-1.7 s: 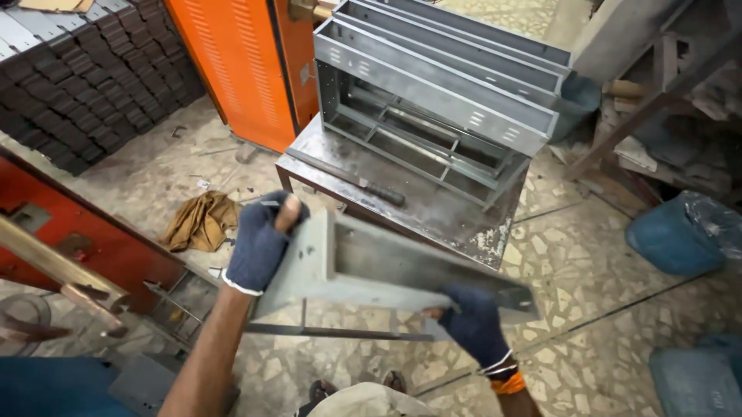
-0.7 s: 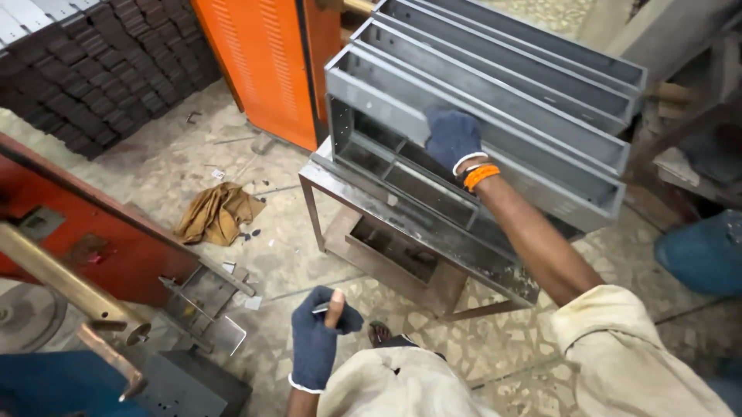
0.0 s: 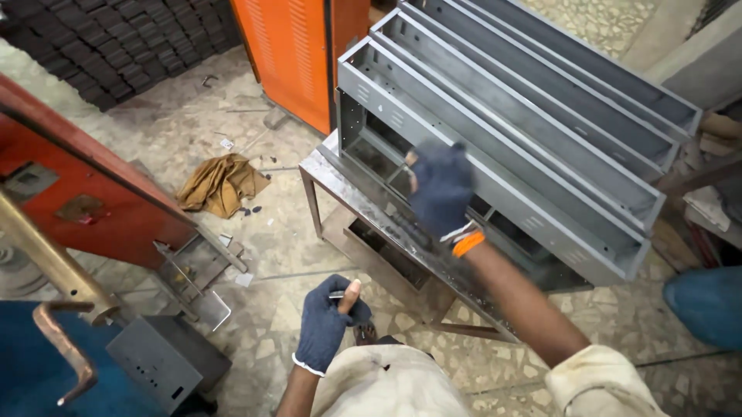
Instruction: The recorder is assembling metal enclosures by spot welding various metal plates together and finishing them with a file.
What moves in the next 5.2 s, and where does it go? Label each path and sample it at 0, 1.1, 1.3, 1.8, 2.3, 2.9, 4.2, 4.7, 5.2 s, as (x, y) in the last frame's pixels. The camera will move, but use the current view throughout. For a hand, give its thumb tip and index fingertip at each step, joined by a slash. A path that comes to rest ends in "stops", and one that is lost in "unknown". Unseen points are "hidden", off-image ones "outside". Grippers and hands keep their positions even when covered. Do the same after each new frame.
flat file with black handle: (369, 192) (245, 244) (107, 360) (119, 376) (126, 368) (119, 378) (81, 415) outside (321, 227)
left hand: (357, 285)/(357, 301) outside outside outside outside outside outside outside (210, 380)/(224, 372)
right hand: (415, 171)/(417, 152) (305, 301)/(292, 272) (232, 352)/(186, 325) (197, 315)/(170, 309) (194, 318)/(171, 302) (184, 328)/(171, 316) (171, 339)/(140, 333) (247, 389)/(216, 375) (341, 254)/(350, 245)

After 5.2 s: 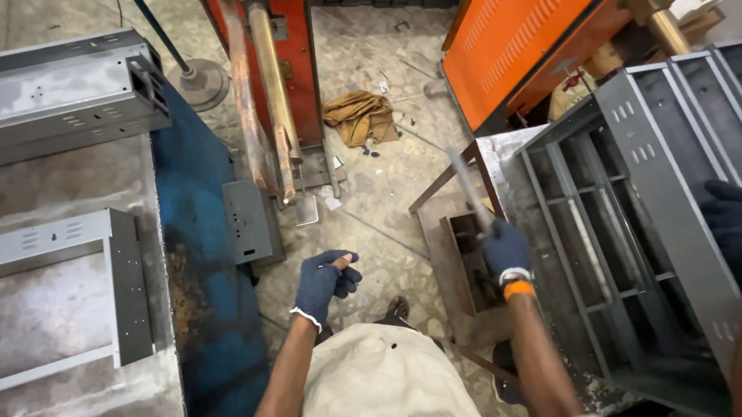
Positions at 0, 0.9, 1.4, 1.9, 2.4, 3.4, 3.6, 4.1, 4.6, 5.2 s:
flat file with black handle: (475, 203) (520, 225) stops
gray rectangular sheet metal frame: (64, 292) (64, 292) outside outside (229, 317) (422, 328) (385, 326) (334, 305) (272, 283) (282, 266)
left hand: (348, 257)/(356, 258) (206, 270)/(212, 280) (124, 282)/(113, 288) (186, 293)/(178, 291) (383, 285)/(375, 284) (408, 303)/(401, 294) (369, 298)/(362, 283) (372, 309)/(369, 269) (301, 290)/(326, 272) (260, 216)/(261, 202)
right hand: (481, 235)/(493, 233) (329, 250)/(325, 228) (216, 297)/(215, 278) (261, 285)/(260, 267) (377, 241)/(351, 249) (387, 253)/(366, 237) (351, 247)/(333, 234) (340, 244)/(352, 193) (328, 265)/(341, 194) (332, 267)/(345, 194)

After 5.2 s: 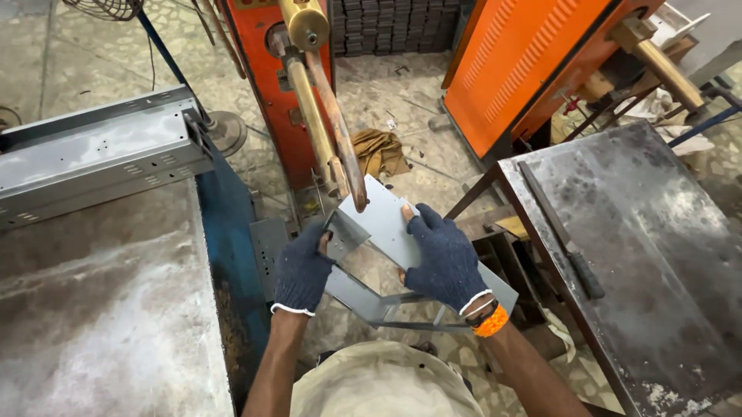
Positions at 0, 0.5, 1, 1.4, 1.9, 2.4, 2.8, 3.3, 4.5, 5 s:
gray rectangular sheet metal frame: (400, 261) (404, 259) (403, 258) (402, 260) (399, 258) (397, 256) (403, 257) (407, 261) (428, 260) (428, 250)
left hand: (324, 236)/(324, 223) (330, 231)/(325, 219) (329, 225)/(329, 218) (327, 221)/(329, 201) (332, 209)/(330, 188) (332, 200)/(323, 183) (341, 198)/(337, 186) (352, 202)/(342, 195) (389, 245)/(344, 209) (382, 233)/(341, 208)

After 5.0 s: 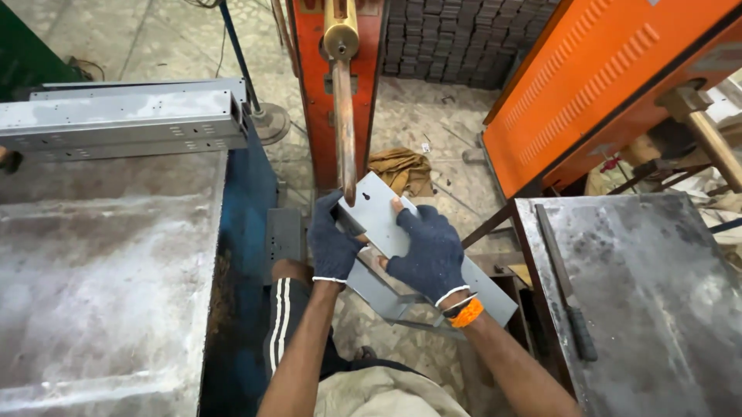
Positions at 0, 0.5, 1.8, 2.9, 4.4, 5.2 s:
gray rectangular sheet metal frame: (412, 257) (414, 250) (408, 259) (408, 264) (411, 240) (414, 243)
left hand: (374, 232)/(342, 198) (380, 229)/(346, 194) (360, 216)/(343, 194) (364, 222)/(349, 193) (370, 219)/(341, 195) (368, 226)/(337, 190)
right hand: (382, 259)/(397, 201) (379, 259)/(402, 196) (368, 248)/(401, 184) (369, 249)/(399, 185) (371, 242)/(384, 171) (371, 243)/(385, 167)

